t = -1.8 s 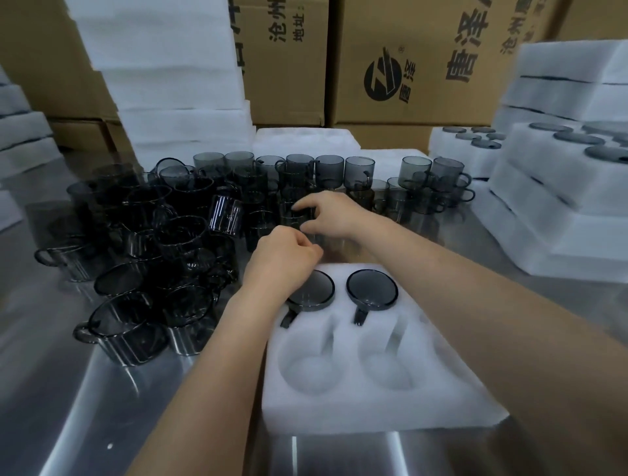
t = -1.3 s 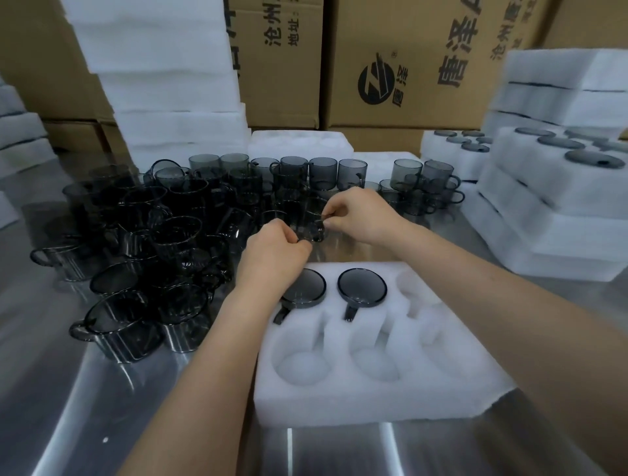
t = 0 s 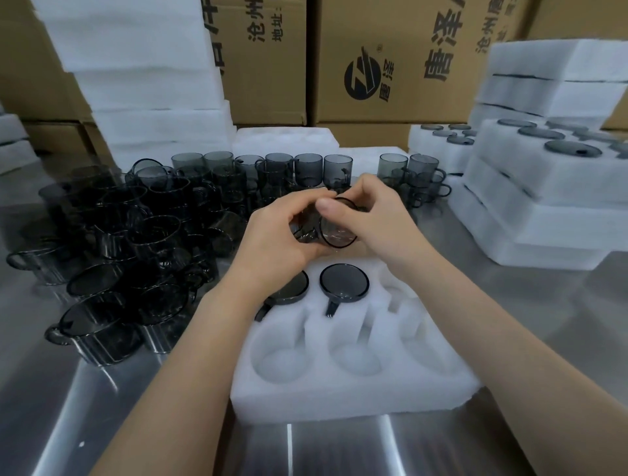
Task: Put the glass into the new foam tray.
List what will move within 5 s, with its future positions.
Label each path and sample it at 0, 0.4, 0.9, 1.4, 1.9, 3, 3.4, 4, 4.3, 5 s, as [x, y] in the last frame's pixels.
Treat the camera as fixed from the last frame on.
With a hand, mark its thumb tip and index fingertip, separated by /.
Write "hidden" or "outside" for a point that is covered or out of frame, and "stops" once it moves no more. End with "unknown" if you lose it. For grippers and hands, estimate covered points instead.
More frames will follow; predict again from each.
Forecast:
smoky gray glass cup with handle: [332, 224] [320, 206] [335, 227] [319, 197] [325, 223] [330, 211] [317, 200] [311, 193] [316, 193] [329, 192]
left hand: [334, 250]/[336, 190] [322, 242]/[316, 184] [342, 255]/[337, 201] [333, 228]/[304, 180] [340, 249]/[337, 191] [342, 243]/[329, 190] [331, 225]/[313, 175] [318, 192]/[319, 194] [333, 212]/[316, 176] [322, 209]/[330, 175]
right hand: [316, 204]/[345, 210] [339, 213]/[324, 194] [319, 199]/[352, 210] [345, 193]/[316, 188] [327, 205]/[343, 202] [357, 184]/[342, 192] [341, 187]/[345, 224] [345, 200]/[330, 198] [358, 176]/[354, 218] [356, 174]/[361, 224]

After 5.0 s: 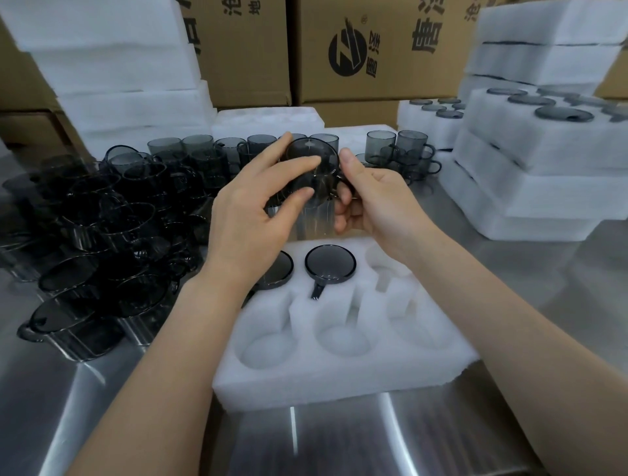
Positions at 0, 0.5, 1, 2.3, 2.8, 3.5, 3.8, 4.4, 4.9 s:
smoky gray glass cup with handle: [310, 169] [312, 167] [312, 177] [296, 177] [295, 180] [281, 169] [287, 176] [299, 182] [293, 181]
left hand: [303, 187]/[310, 150] [309, 191]/[277, 168] [308, 191]/[300, 152] [265, 177]/[293, 174] [271, 179]/[291, 166] [296, 194]/[261, 133] [305, 202]/[286, 147] [320, 205]/[287, 142] [278, 167]/[286, 148]
right hand: [338, 149]/[345, 201] [341, 148]/[347, 196] [346, 143]/[335, 174] [288, 201]/[262, 168] [305, 217]/[271, 195] [323, 195]/[338, 198] [339, 178]/[336, 200] [329, 166]/[333, 185] [318, 178]/[326, 200]

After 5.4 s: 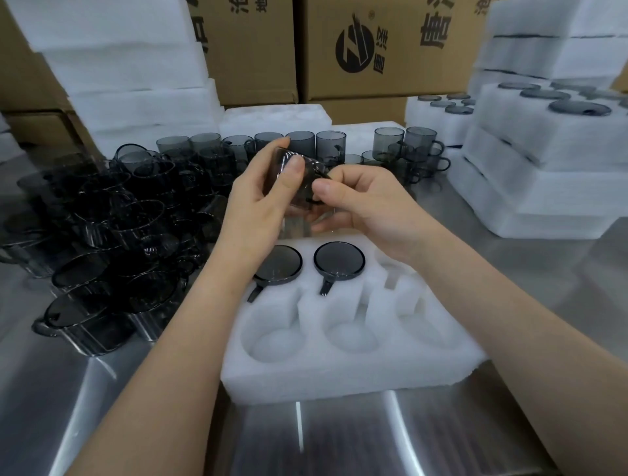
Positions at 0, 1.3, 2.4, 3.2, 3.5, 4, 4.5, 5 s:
smoky gray glass cup with handle: [298, 178] [325, 172] [318, 185] [325, 175] [348, 202] [404, 239] [393, 242] [387, 256]
left hand: [296, 157]/[297, 141] [310, 147]/[280, 124] [274, 139]/[301, 141] [326, 207]/[309, 143] [337, 224]/[326, 144] [290, 180]/[301, 161] [292, 184]/[306, 169] [293, 187]/[309, 177]
right hand: [312, 190]/[321, 204] [335, 155]/[299, 168] [314, 172]/[307, 166] [335, 180]/[330, 134] [354, 213]/[318, 140] [379, 240]/[388, 213] [363, 245]/[373, 228] [351, 243]/[356, 220]

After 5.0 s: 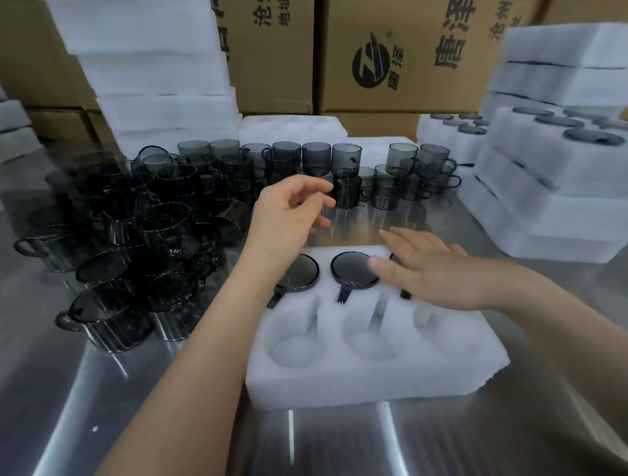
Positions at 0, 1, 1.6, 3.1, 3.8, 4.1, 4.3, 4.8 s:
smoky gray glass cup with handle: [387, 187] [392, 203] [336, 191] [338, 184] [354, 197] [350, 177] [349, 185] [362, 209]
left hand: [314, 197]/[331, 188] [314, 200]/[333, 198] [352, 221]/[323, 170] [346, 216]/[331, 160] [370, 225]/[351, 173] [361, 205]/[334, 156] [360, 218]/[336, 150] [364, 241]/[369, 179]
right hand: [372, 256]/[372, 232] [401, 199]/[397, 201] [351, 196]/[351, 197] [358, 191]/[341, 166] [387, 156]/[359, 174] [376, 166]/[350, 149] [370, 180]/[356, 151] [369, 170]/[387, 189]

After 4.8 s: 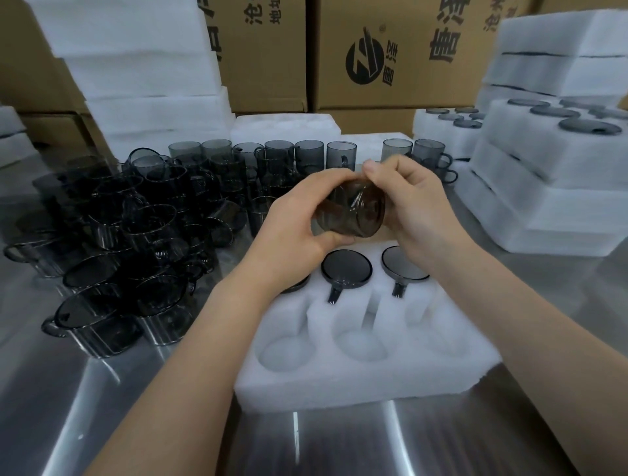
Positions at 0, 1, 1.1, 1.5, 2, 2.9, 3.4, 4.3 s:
smoky gray glass cup with handle: [350, 207] [349, 203] [350, 202] [330, 174] [335, 181] [337, 196] [348, 187] [352, 189]
left hand: [355, 239]/[358, 176] [358, 237]/[351, 177] [358, 237]/[353, 180] [341, 196]/[326, 155] [344, 209]/[332, 145] [337, 201]/[335, 156] [331, 194]/[332, 148] [357, 230]/[345, 167]
right hand: [358, 166]/[376, 186] [366, 164]/[366, 189] [375, 162]/[363, 183] [365, 164]/[350, 191] [366, 168]/[369, 198] [368, 155]/[377, 209] [359, 162]/[332, 163] [372, 154]/[329, 178]

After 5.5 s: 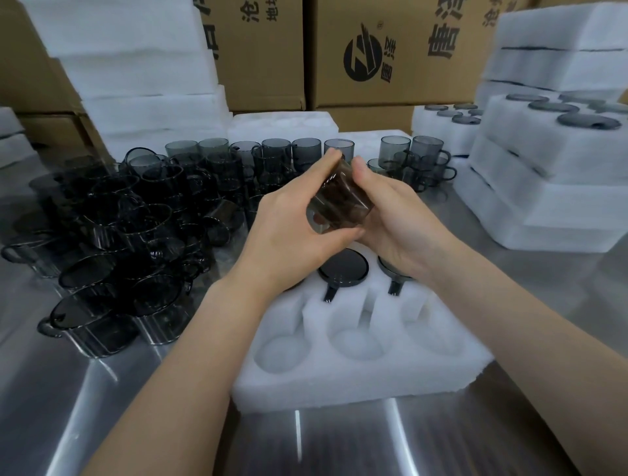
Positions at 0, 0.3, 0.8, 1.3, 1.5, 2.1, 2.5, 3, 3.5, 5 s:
smoky gray glass cup with handle: [341, 196] [358, 208] [345, 200] [327, 182] [321, 180] [291, 269] [287, 318] [281, 335] stops
smoky gray glass cup with handle: [339, 147] [339, 147] [339, 147] [339, 147] [339, 147] [339, 147] [339, 147] [339, 147] [339, 147] [320, 190]
left hand: [357, 231]/[336, 150] [357, 246]/[372, 160] [361, 241]/[349, 153] [341, 193]/[318, 148] [315, 169]/[327, 166] [278, 185]/[293, 198] [286, 204]/[302, 208] [285, 209]/[301, 215] [285, 234]/[298, 248] [346, 234]/[313, 157]
right hand: [351, 161]/[320, 178] [359, 166]/[341, 155] [360, 163]/[334, 169] [353, 164]/[343, 147] [321, 211]/[331, 158] [283, 255]/[286, 237] [227, 346]/[266, 298] [222, 382]/[292, 319] [340, 183]/[329, 174] [323, 201]/[325, 208]

